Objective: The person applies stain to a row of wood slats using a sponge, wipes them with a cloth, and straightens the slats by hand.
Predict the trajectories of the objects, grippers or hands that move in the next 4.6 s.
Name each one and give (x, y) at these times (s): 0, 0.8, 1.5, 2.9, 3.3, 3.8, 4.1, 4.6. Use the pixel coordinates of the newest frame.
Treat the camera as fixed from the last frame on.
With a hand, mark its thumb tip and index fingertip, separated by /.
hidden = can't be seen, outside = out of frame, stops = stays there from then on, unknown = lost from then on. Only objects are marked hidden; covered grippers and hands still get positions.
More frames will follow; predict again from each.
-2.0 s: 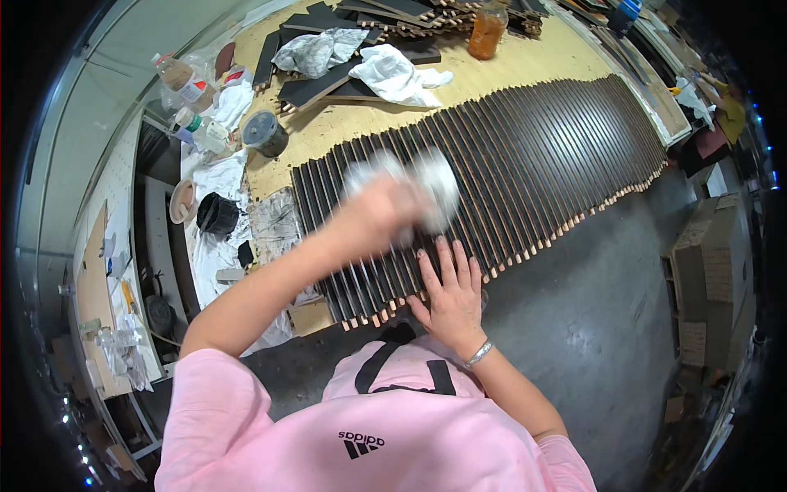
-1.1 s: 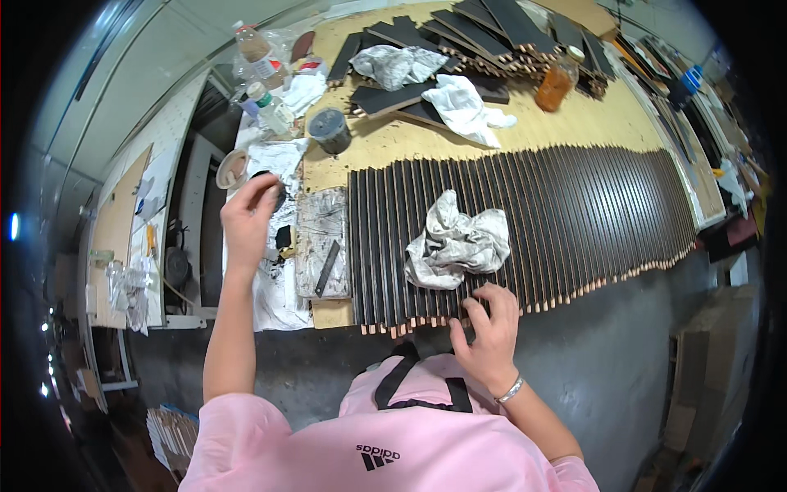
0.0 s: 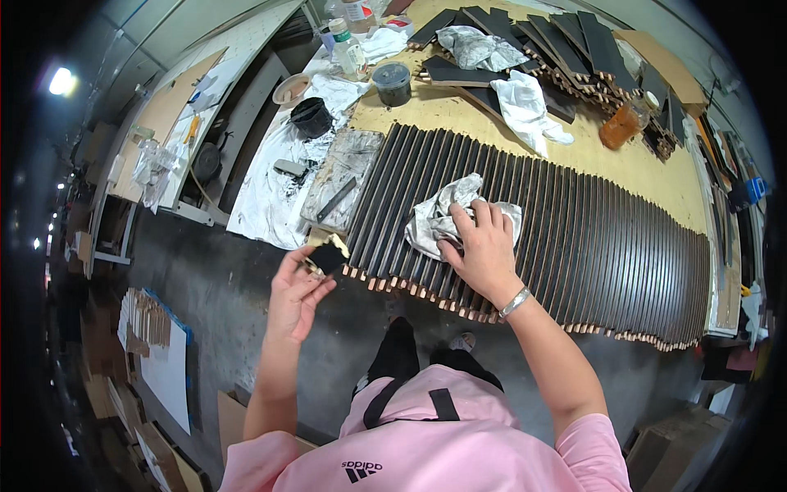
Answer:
stained white wiping cloth: (457, 219) (456, 219) (459, 221) (483, 185) (465, 148) (481, 206) (494, 179) (511, 271)
yellow and black sponge: (327, 256) (349, 277) (290, 199) (320, 146) (320, 146) (320, 146) (320, 146) hidden
left hand: (314, 272)/(308, 246) (347, 294)/(345, 278) (277, 208)/(281, 207) (447, 223)/(483, 227) (464, 172)/(483, 162) (472, 182)/(493, 152) (489, 202)/(522, 195) (514, 237)/(542, 249)
right hand: (446, 244)/(455, 209) (442, 243)/(454, 210) (443, 247)/(454, 212) (375, 302)/(370, 264) (383, 298)/(373, 266) (438, 301)/(485, 279) (448, 300)/(503, 288) (448, 298)/(497, 287)

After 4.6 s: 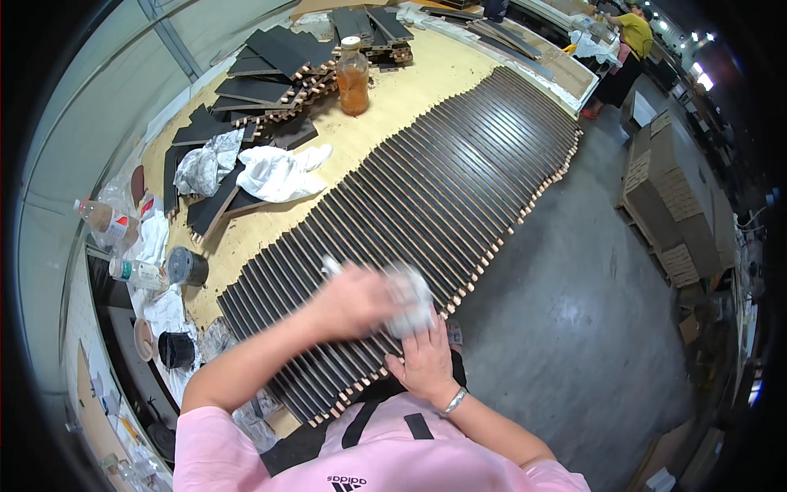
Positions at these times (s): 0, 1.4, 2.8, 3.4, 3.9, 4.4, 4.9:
stained white wiping cloth: (393, 298) (425, 226) (361, 130) (368, 136) (366, 112) (453, 137) (484, 180)
row of dark wood slats: (412, 221) (412, 221) (412, 221) (406, 222) (407, 202) (402, 223) (402, 223)
left hand: (368, 275)/(394, 257) (417, 237)/(431, 213) (350, 119)/(353, 117) (351, 131)/(354, 131) (377, 128)/(384, 108) (459, 159)/(470, 135) (465, 196)/(478, 183)
right hand: (386, 356)/(402, 312) (427, 291)/(457, 246) (457, 269)/(481, 223) (456, 260)/(475, 218) (464, 248)/(475, 215) (487, 228)/(509, 192) (480, 229)/(495, 194)

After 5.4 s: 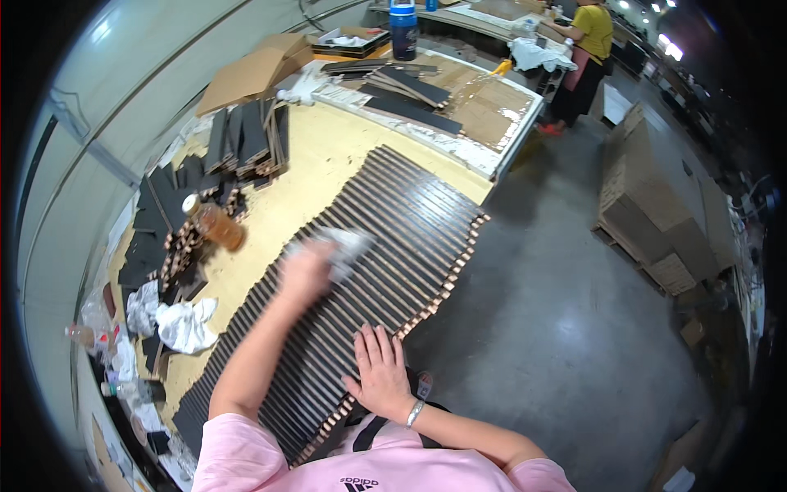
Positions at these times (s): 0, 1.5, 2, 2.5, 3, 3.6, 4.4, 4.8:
stained white wiping cloth: (332, 252) (363, 178) (332, 171) (370, 169) (431, 240) (344, 177) (353, 233) (372, 276)
left hand: (326, 266)/(333, 250) (372, 171)/(373, 159) (336, 160)/(339, 149) (376, 176)/(376, 155) (396, 216)/(408, 203) (363, 182)/(367, 167) (358, 251)/(361, 222) (384, 291)/(377, 265)
right hand: (346, 377)/(359, 334) (443, 210)/(435, 194) (459, 210)/(452, 196) (466, 212)/(456, 203) (465, 214)/(455, 205) (466, 211)/(455, 204) (467, 214)/(457, 199) (454, 208)/(446, 189)

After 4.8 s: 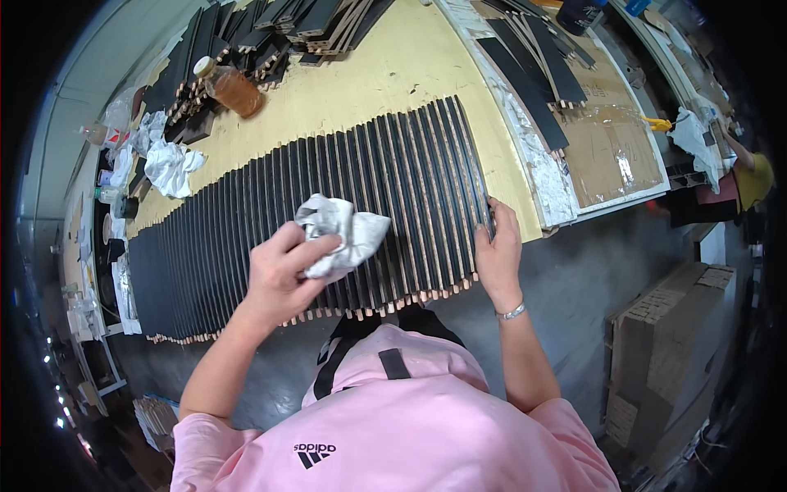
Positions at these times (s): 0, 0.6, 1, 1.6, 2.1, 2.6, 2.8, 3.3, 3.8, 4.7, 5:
stained white wiping cloth: (338, 236) (230, 145) (237, 147) (237, 147) (237, 147) (237, 147) (237, 147) (237, 147) (237, 147) (237, 147) (239, 132)
row of dark wood slats: (289, 234) (289, 234) (288, 236) (294, 237) (287, 233) (290, 232) (288, 234) (300, 230) (306, 231) (294, 236) (303, 230)
left hand: (325, 270)/(333, 243) (213, 166)/(190, 135) (267, 273)/(237, 239) (294, 265)/(257, 233) (359, 241)/(320, 207) (410, 225)/(371, 184) (464, 215)/(434, 164) (493, 205)/(476, 152) (449, 236)/(425, 186) (345, 219)/(310, 179) (258, 151)/(232, 130)
right hand: (481, 227)/(491, 200) (472, 220)/(496, 196) (460, 216)/(503, 195) (458, 211)/(494, 197) (449, 218)/(480, 197) (475, 206)/(494, 170) (475, 205)/(493, 171) (511, 191)/(526, 161) (536, 196)/(546, 170) (508, 205)/(512, 175) (475, 250)/(483, 221)

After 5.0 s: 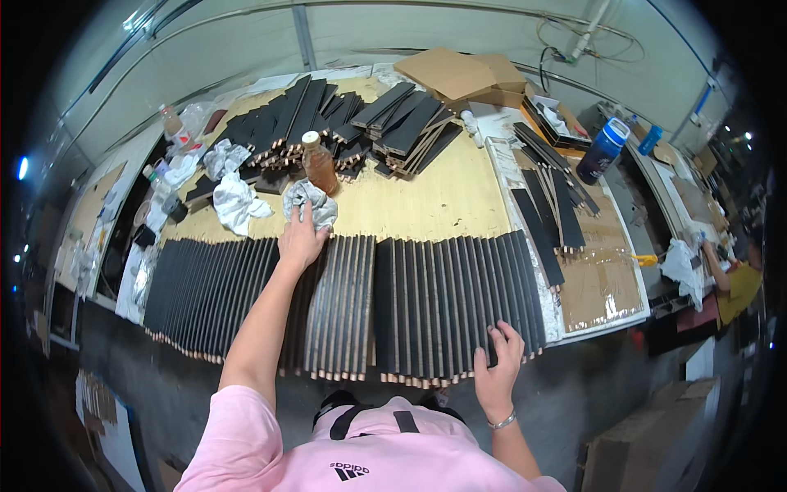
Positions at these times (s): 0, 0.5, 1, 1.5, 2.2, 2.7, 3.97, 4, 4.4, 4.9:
stained white wiping cloth: (310, 205) (254, 180) (265, 176) stops
row of dark wood slats: (338, 307) (328, 312) (338, 313) (341, 308) (304, 309) (311, 309) (274, 305) stops
left hand: (323, 229)/(308, 201) (254, 194)/(254, 167) (324, 332)/(345, 293) (361, 309)/(381, 264) (217, 249)/(213, 221) (234, 309)/(218, 275) (185, 243)/(189, 233) (187, 244)/(190, 234) (197, 245)/(198, 242) (223, 248)/(237, 234)
right hand: (480, 352)/(491, 331) (359, 340)/(389, 316) (363, 326)/(390, 310) (385, 335)/(414, 316) (273, 360)/(289, 326) (240, 351)/(247, 313) (158, 348)/(156, 314) (155, 348)/(153, 313) (162, 338)/(168, 316) (170, 344)/(176, 339)

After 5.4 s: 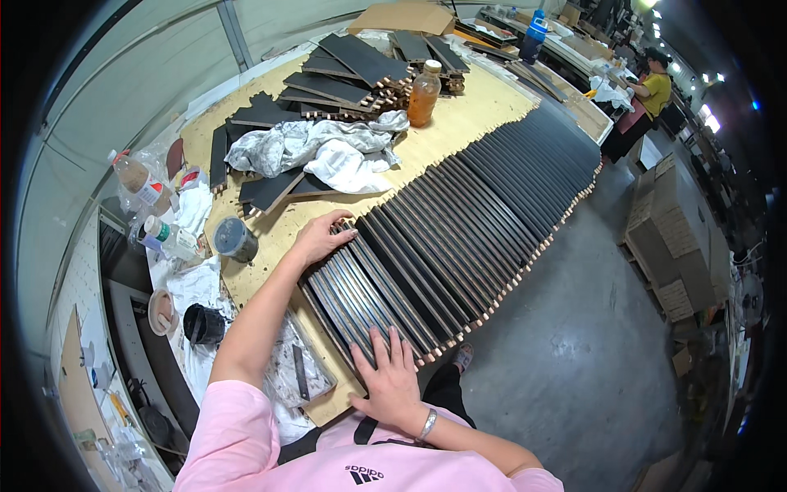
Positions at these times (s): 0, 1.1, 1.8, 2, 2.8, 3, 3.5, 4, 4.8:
row of dark wood slats: (455, 234) (461, 227) (483, 214) (479, 221) (485, 223) (479, 227) (476, 228) (487, 207) (510, 192)
left hand: (354, 231)/(349, 216) (390, 214)/(378, 181) (450, 176)/(438, 163) (449, 173)/(431, 155) (451, 211)/(450, 172) (456, 257)/(462, 210) (470, 257)/(469, 211) (466, 122)/(459, 128) (504, 120)/(495, 120)
right hand: (352, 395)/(352, 345) (448, 324)/(491, 294) (519, 252)/(536, 255) (523, 246)/(537, 253) (523, 265)/(550, 251) (481, 287)/(513, 260) (481, 280)/(515, 253) (569, 224)/(581, 227) (574, 182)/(586, 184)

